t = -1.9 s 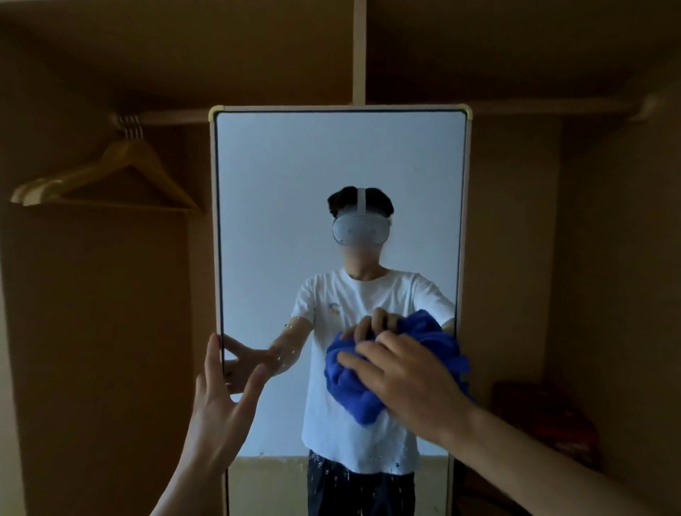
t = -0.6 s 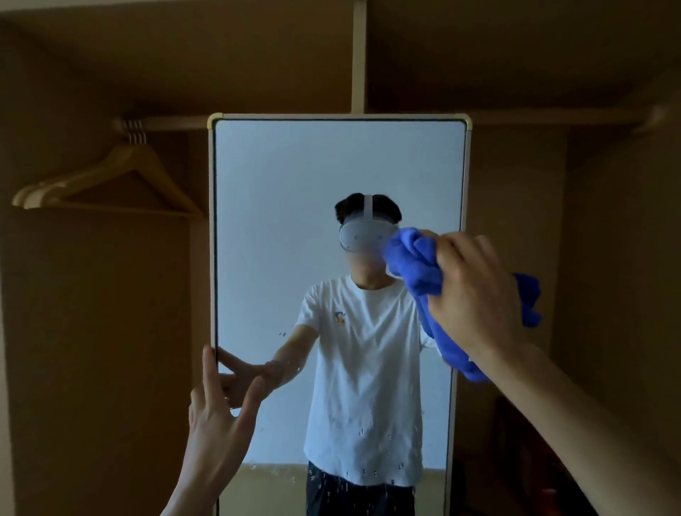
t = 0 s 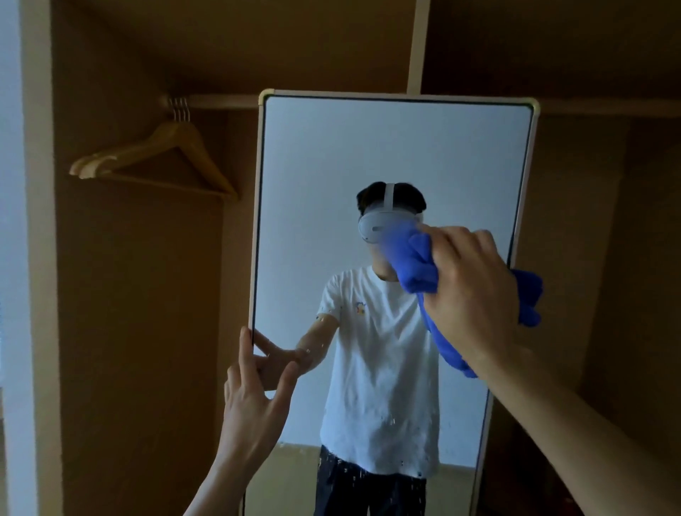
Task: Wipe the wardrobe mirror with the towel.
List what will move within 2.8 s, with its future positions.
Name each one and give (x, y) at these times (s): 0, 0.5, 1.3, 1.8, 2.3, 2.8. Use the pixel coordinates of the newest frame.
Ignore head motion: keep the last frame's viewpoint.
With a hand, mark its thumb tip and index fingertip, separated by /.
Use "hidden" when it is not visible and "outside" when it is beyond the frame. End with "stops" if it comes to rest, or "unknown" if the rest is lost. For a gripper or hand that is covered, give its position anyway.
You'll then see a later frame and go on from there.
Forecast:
blue towel: (455, 293) (430, 292) (376, 359) (405, 273) (418, 243) (368, 327)
right hand: (435, 277)/(425, 239) (407, 274)/(390, 246) (366, 377)/(355, 326) (388, 252)/(377, 235) (404, 224)/(401, 201) (354, 321)/(332, 300)

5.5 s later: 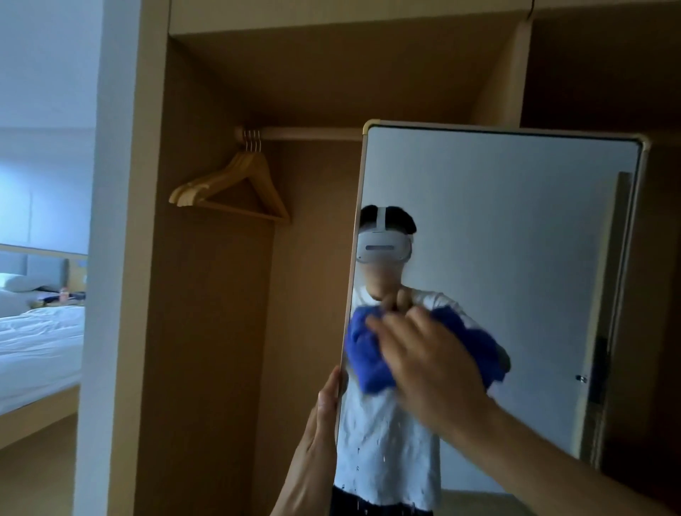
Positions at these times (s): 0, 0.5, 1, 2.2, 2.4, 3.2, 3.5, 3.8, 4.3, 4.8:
blue towel: (415, 351) (418, 294) (420, 349) (395, 445) (413, 370) (450, 443) (439, 488) (423, 390) (396, 385) (442, 432)
right hand: (408, 363)/(387, 333) (404, 285)/(391, 265) (406, 338)/(382, 312) (377, 468)/(358, 424) (396, 365)/(383, 332) (433, 455)/(408, 406) outside/(399, 461) (405, 399)/(395, 357) (383, 386)/(372, 348) (423, 453)/(408, 398)

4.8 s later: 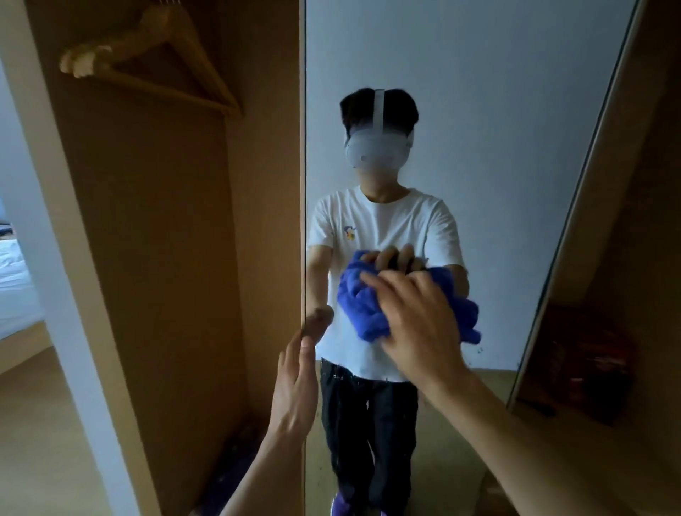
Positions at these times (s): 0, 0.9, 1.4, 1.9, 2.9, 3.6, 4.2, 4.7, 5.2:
blue towel: (402, 303) (425, 348) (386, 318) (400, 291) (430, 276) (412, 345) (366, 352) (503, 283) (501, 317)
left hand: (305, 332)/(321, 318) (328, 334)/(303, 311) (308, 332)/(308, 317) (299, 330)/(310, 318) (311, 337)/(303, 316) (301, 333)/(303, 316) (295, 339)/(307, 323) (326, 340)/(302, 317) (350, 345)/(301, 319)
right hand: (384, 322)/(369, 277) (406, 365)/(389, 331) (369, 334)/(356, 305) (386, 310)/(373, 275) (413, 286)/(400, 249) (393, 381)/(379, 335) (340, 373)/(328, 346) (491, 287)/(472, 251) (484, 338)/(464, 297)

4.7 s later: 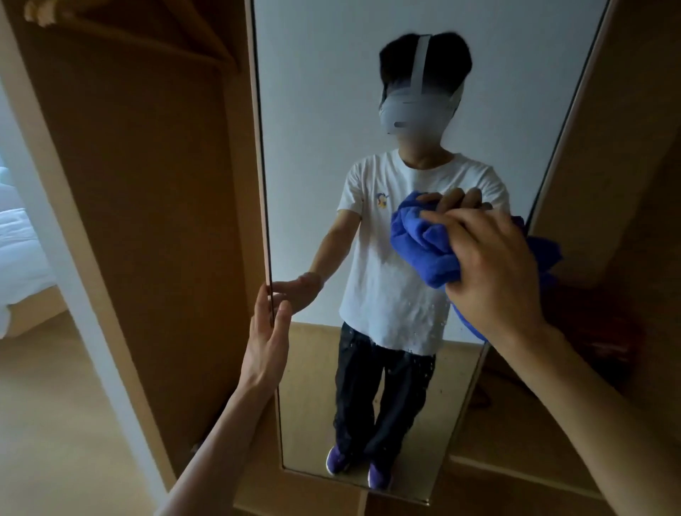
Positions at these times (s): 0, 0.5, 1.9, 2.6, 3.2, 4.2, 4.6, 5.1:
blue towel: (463, 253) (464, 290) (505, 306) (461, 366) (464, 370) (449, 349) (442, 299) (417, 303)
left hand: (285, 301)/(268, 278) (305, 307)/(267, 280) (308, 330)/(272, 299) (312, 336)/(270, 306) (311, 339)/(269, 308) (308, 341)/(271, 317) (308, 342)/(272, 319) (304, 348)/(273, 320)
right hand: (450, 257)/(434, 218) (445, 310)/(426, 267) (494, 319)/(484, 274) (446, 379)/(436, 341) (447, 391)/(439, 349) (431, 377)/(421, 330) (420, 317)/(411, 271) (396, 323)/(383, 278)

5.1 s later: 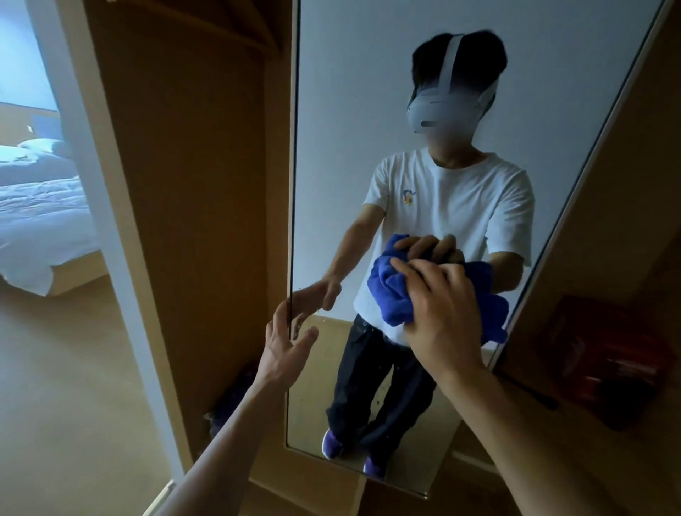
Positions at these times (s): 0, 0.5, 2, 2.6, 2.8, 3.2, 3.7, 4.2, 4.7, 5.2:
blue towel: (432, 290) (382, 306) (319, 328) (318, 308) (318, 360) (331, 336) (350, 302) (357, 382) (379, 362) (392, 349)
left hand: (318, 325)/(290, 296) (305, 343)/(291, 297) (263, 312)/(293, 318) (264, 312)/(293, 317) (269, 311)/(296, 321) unknown
right hand: (408, 308)/(401, 263) (365, 324)/(357, 283) (295, 335)/(290, 303) (295, 309)/(301, 279) (286, 369)/(295, 336) unknown

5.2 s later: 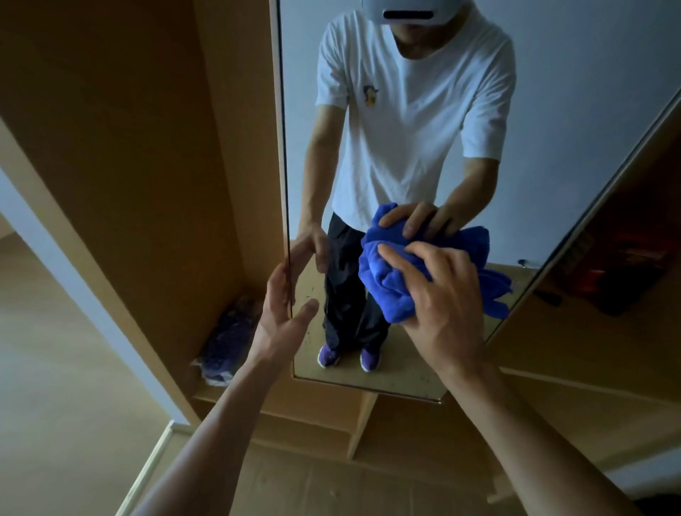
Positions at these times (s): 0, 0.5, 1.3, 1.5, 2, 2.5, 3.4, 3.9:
blue towel: (428, 271) (446, 289) (462, 301) (462, 338) (496, 318) (528, 314) (504, 302) (504, 309)
left hand: (319, 302)/(292, 258) (314, 310)/(289, 265) (324, 314)/(286, 269) (326, 318)/(286, 267) (330, 317)/(282, 268) (331, 320)/(284, 269) (329, 319)/(278, 275) (326, 319)/(280, 276)
right hand: (394, 293)/(390, 247) (415, 310)/(411, 266) (430, 321)/(420, 281) (440, 360)/(420, 323) (462, 336)/(461, 298) (493, 329)/(498, 289) (464, 314)/(466, 278) (471, 322)/(470, 287)

